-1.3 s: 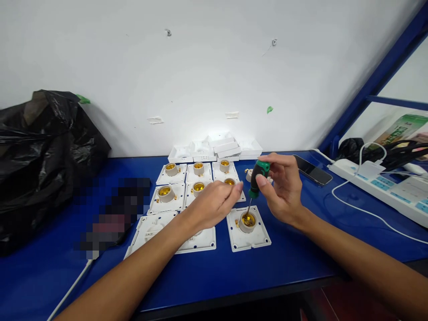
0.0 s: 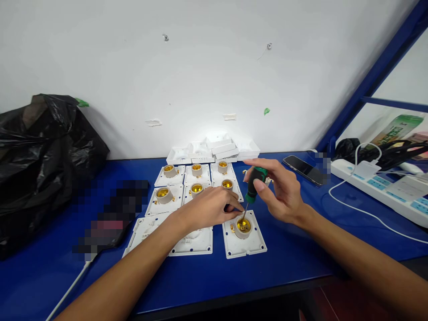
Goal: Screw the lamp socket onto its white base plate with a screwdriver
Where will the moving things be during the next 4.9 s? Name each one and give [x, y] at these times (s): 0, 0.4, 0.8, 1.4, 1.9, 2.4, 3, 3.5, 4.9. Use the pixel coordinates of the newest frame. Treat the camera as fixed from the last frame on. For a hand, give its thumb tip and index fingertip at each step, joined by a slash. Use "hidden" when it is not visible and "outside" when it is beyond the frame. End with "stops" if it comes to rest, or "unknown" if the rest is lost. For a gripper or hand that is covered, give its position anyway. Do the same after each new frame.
green and black screwdriver: [253, 188] [255, 189] [252, 190] [252, 191] [252, 191] [251, 193] [251, 193] [249, 192] [256, 201]
right hand: [252, 185]/[245, 165] [248, 186]/[248, 166] [252, 186]/[244, 164] [261, 184]/[245, 171] [250, 188]/[245, 173] [263, 182]/[246, 164] [254, 187]/[252, 163] [259, 179]/[244, 164] [246, 193]/[246, 182]

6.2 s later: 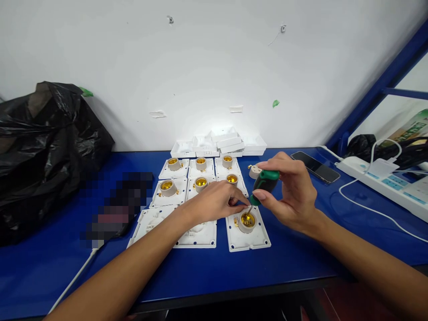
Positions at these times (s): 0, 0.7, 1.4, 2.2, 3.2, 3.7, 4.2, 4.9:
right hand: [252, 194]/[260, 168] [258, 189]/[254, 166] [252, 195]/[262, 167] [260, 190]/[256, 165] [254, 190]/[253, 167] [264, 185]/[255, 163] [260, 187]/[254, 160] [250, 190]/[252, 162]

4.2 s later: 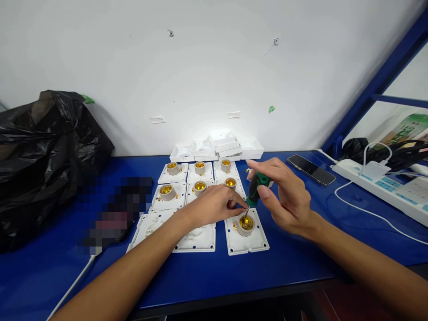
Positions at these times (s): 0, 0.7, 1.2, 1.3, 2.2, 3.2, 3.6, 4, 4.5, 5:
right hand: [257, 191]/[250, 164] [247, 193]/[248, 166] [249, 197]/[248, 173] [249, 195]/[244, 169] [253, 193]/[249, 170] [254, 192]/[250, 170] [254, 191]/[249, 171] [259, 189]/[250, 169] [261, 190]/[255, 172] [257, 194]/[255, 172]

